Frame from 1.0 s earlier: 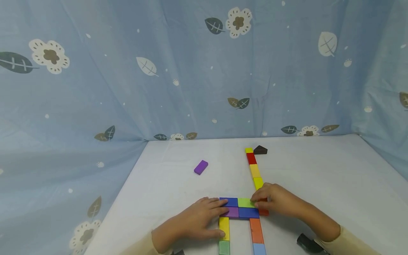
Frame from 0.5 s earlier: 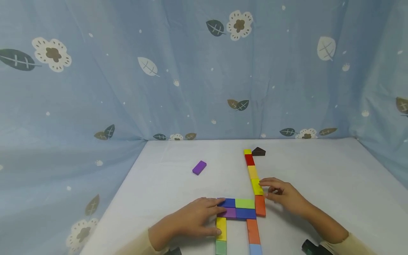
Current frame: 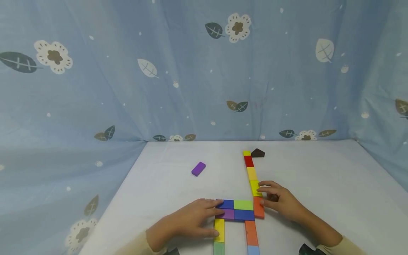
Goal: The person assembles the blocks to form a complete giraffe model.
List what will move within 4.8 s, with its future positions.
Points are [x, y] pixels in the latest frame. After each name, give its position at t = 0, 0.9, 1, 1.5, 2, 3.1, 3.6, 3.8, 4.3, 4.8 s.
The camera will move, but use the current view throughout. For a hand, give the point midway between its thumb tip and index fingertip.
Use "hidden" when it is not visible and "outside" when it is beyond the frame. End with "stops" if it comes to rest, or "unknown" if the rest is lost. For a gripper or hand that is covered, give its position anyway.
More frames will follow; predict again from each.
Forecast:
purple rectangular block: [198, 169] [198, 169] [198, 169] [198, 169] [200, 168] [199, 180] [201, 188] [202, 189] [204, 195] [204, 201]

